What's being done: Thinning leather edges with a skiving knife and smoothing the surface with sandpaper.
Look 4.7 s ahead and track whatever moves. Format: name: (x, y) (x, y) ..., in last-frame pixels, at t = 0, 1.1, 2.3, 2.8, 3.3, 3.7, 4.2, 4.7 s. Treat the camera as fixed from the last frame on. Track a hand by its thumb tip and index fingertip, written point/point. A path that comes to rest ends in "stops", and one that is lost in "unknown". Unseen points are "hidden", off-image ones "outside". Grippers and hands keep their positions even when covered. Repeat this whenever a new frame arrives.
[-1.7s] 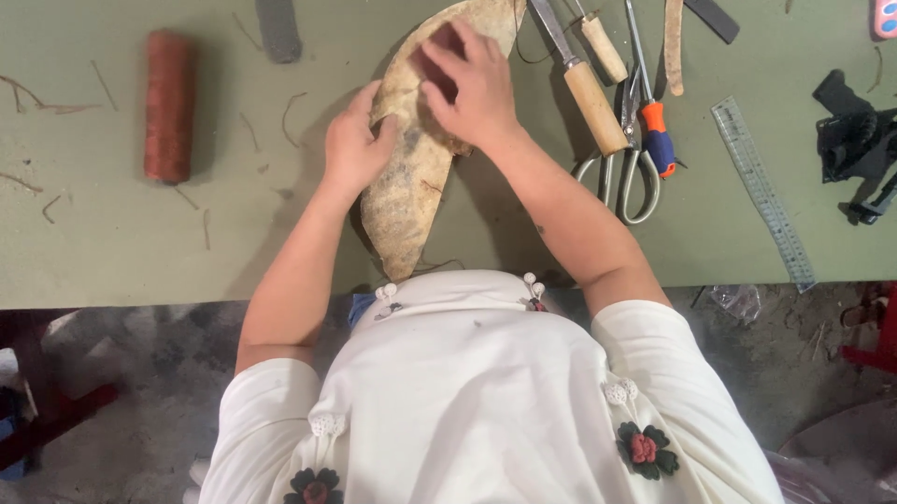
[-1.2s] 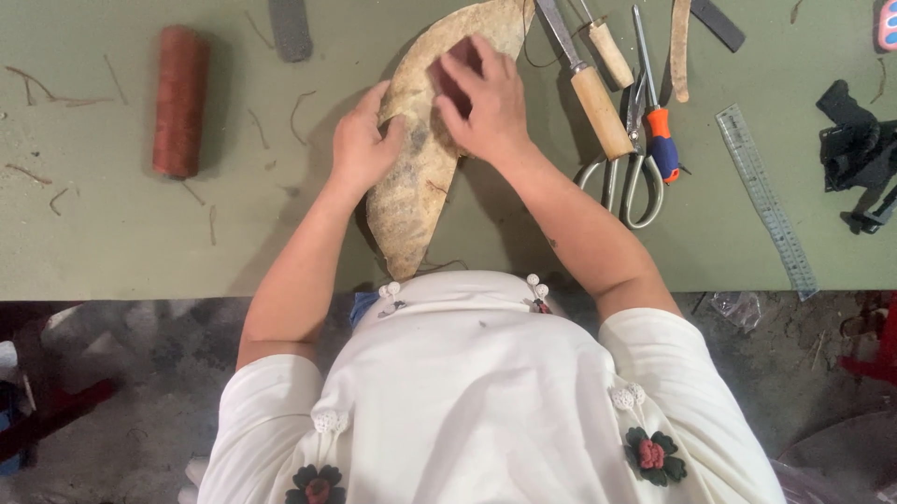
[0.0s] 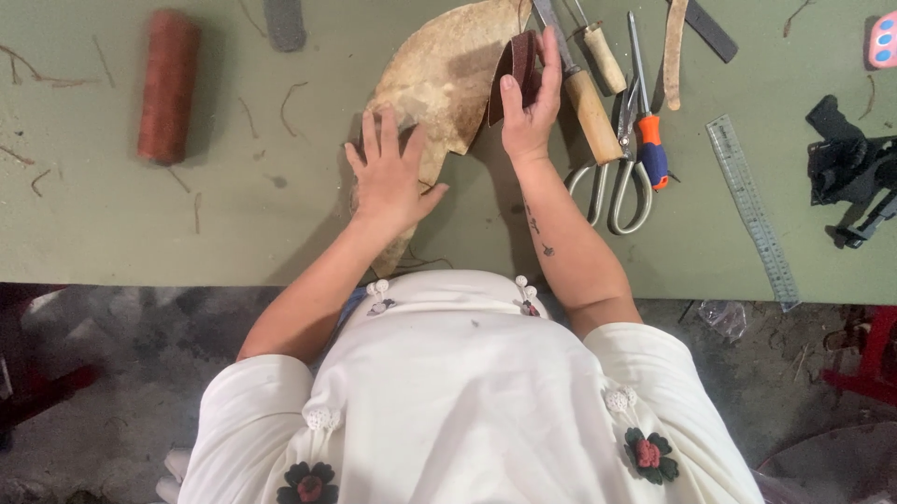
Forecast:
tan curved leather piece: (428, 109) (401, 72) (399, 86) (405, 92) (407, 86) (408, 88) (408, 93) (410, 85)
folded dark red sandpaper: (516, 73) (495, 78) (433, 165) (447, 134) (434, 163) (430, 171) (447, 131) (432, 172)
left hand: (445, 186)/(421, 123) (339, 56)/(344, 47) (367, 75)/(362, 78) (380, 80)/(375, 69) (388, 86)/(383, 82) (389, 90)/(382, 89) (391, 92)/(385, 88) (393, 95)/(385, 94)
right hand: (510, 76)/(551, 33) (481, 85)/(504, 45) (425, 192)/(423, 153) (437, 159)/(443, 114) (428, 194)/(421, 153) (423, 199)/(414, 162) (436, 156)/(438, 111) (425, 201)/(417, 161)

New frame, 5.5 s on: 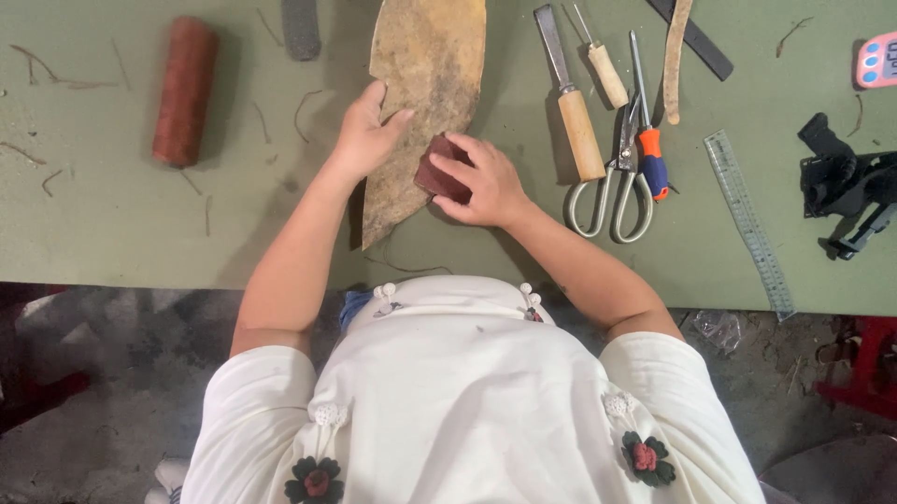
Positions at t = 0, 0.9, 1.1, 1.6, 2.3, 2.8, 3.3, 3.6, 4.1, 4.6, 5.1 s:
folded dark red sandpaper: (444, 169) (456, 140) (448, 164) (460, 137) (456, 147) (469, 128) (451, 152) (477, 119) (461, 135) (474, 118) (463, 130)
left hand: (408, 107)/(397, 107) (411, 107)/(397, 83) (412, 113)/(386, 88) (417, 114)/(389, 87) (418, 112)/(388, 86) (420, 111)/(386, 81) (410, 111)/(407, 97) (407, 113)/(399, 112) (411, 115)/(399, 115) (412, 120)/(404, 117) (413, 119)/(396, 120)
right hand: (435, 196)/(434, 158) (443, 167)/(445, 124) (440, 191)/(432, 153) (448, 161)/(453, 117) (446, 173)/(444, 131) (454, 154)/(464, 109) (443, 178)/(440, 141) (463, 144)/(473, 103) (454, 164)/(450, 124) (465, 141)/(470, 101) (459, 158)/(456, 119)

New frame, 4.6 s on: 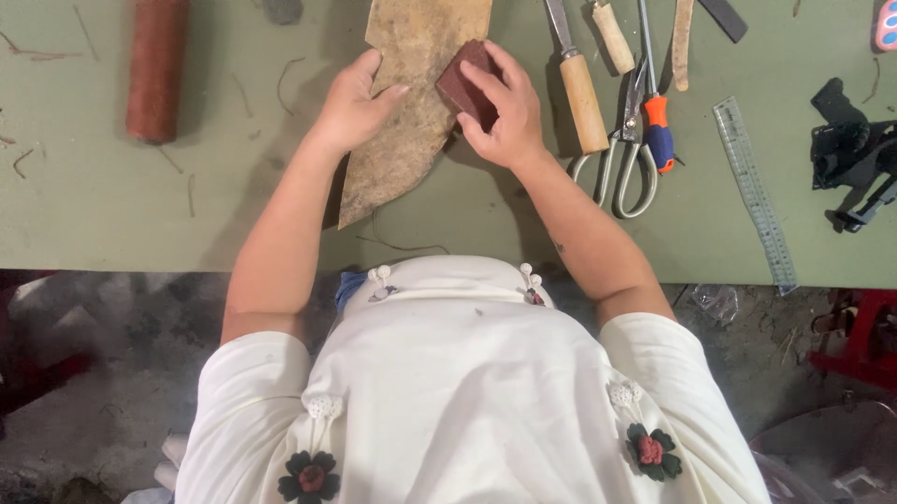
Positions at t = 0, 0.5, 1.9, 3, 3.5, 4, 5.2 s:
tan curved leather piece: (421, 70) (421, 70) (423, 75) (413, 67) (404, 62) stops
folded dark red sandpaper: (469, 84) (458, 98) (458, 93) (443, 115) (450, 95) (444, 110) (426, 150)
left hand: (403, 87)/(393, 85) (404, 86)/(386, 88) (406, 91)/(380, 92) (398, 78)/(391, 75) (384, 63)/(381, 50) (385, 64)/(370, 70) (375, 58)/(358, 72)
right hand: (460, 110)/(464, 65) (454, 128)/(450, 85) (452, 123)/(450, 80) (441, 145)/(431, 106) (445, 126)/(447, 80) (443, 140)/(442, 97) (426, 175)/(414, 145)

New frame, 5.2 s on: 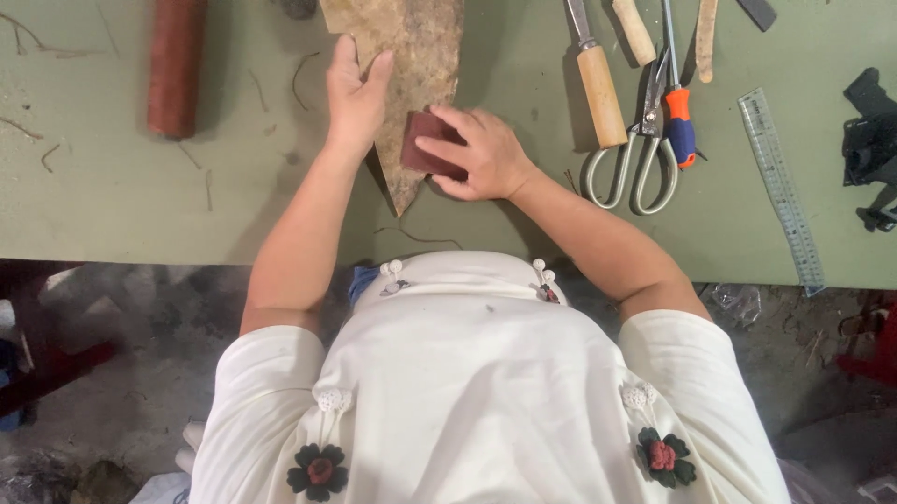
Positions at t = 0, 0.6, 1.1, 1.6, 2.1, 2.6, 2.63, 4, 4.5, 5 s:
tan curved leather piece: (408, 53) (390, 49) (375, 46) (376, 46) (443, 55) (433, 49) (433, 50) (422, 50) stops
folded dark red sandpaper: (433, 146) (426, 149) (430, 152) (453, 119) (493, 90) (519, 75) (516, 75) (490, 78) (481, 83) (481, 83)
brown thread scrap: (419, 239) (419, 239) (419, 239) (419, 239) (419, 239) (419, 239) (419, 239) (419, 239) (437, 198) (455, 103)
left hand: (383, 53)/(366, 67) (368, 42)/(325, 29) (344, 40)/(301, 43) (366, 61)/(353, 39) (471, 131)/(451, 127) (444, 96)/(463, 102) (443, 96)/(463, 104) (430, 96)/(443, 90) (432, 98)/(443, 93) (435, 101)/(448, 87)
right hand: (433, 171)/(421, 140) (432, 172)/(430, 127) (434, 169)/(433, 122) (452, 144)/(472, 85) (494, 113)/(511, 58) (526, 95)/(527, 47) (523, 98)/(524, 49) (477, 121)/(495, 86) (438, 134)/(450, 158) (502, 67)/(495, 88)

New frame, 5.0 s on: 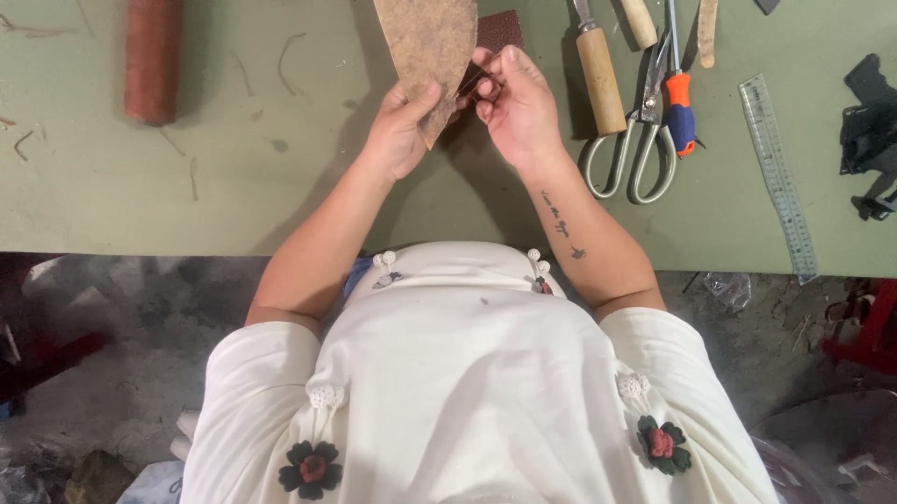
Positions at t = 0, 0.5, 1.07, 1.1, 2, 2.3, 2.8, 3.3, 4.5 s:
tan curved leather piece: (426, 31) (426, 31) (437, 26) (436, 24) (326, 17) (316, 24) (449, 15) (446, 15) (446, 23)
left hand: (436, 85)/(449, 70) (437, 88)/(441, 84) (486, 139)/(453, 66) (489, 145)/(452, 65) (301, 68)/(327, 42) (290, 98)/(290, 71) (347, 113)/(354, 118) (370, 122)/(383, 112) (392, 128)/(398, 107)
right hand: (506, 48)/(498, 71) (675, 36)/(656, 46) (498, 99)/(517, 50) (485, 103)/(500, 53) (476, 116)/(485, 82) (477, 115)/(488, 82) (507, 98)/(505, 83) (439, 91)/(457, 55) (596, 64)/(576, 92)

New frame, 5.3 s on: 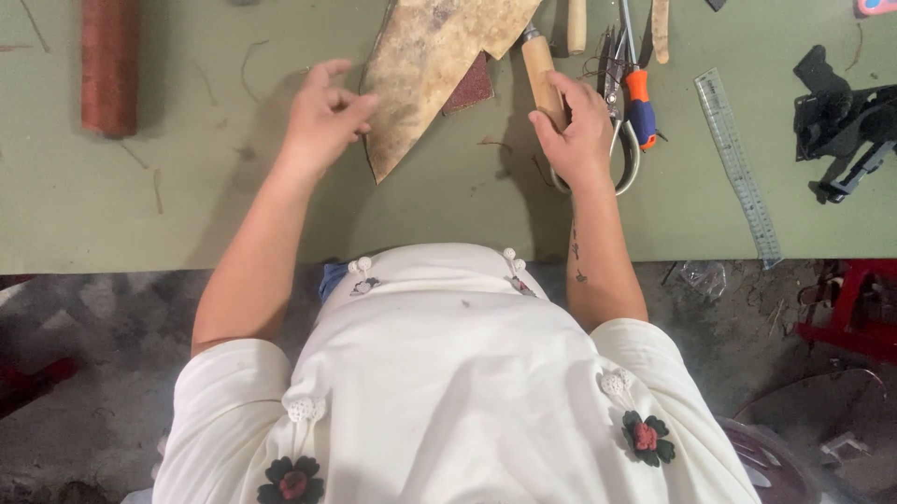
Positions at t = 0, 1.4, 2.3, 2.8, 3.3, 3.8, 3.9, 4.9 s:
tan curved leather piece: (442, 42) (422, 43) (426, 64) (426, 63) (427, 62) (431, 59) stops
wooden-handled skiving knife: (540, 59) (485, 110) (470, 179) (466, 175) (457, 175) (445, 180) (451, 175) (440, 177)
left hand: (372, 98)/(350, 66) (360, 138)/(364, 101) (389, 115)/(369, 90) (392, 113)/(354, 65) (389, 116)/(361, 69) (391, 115)/(377, 65) stops
right hand: (537, 114)/(549, 79) (503, 140)/(544, 119) (424, 171)/(438, 151) (428, 139)/(422, 131) (421, 136)/(407, 127) (408, 150)/(406, 130) (412, 141)/(407, 127) (407, 136)/(401, 126)

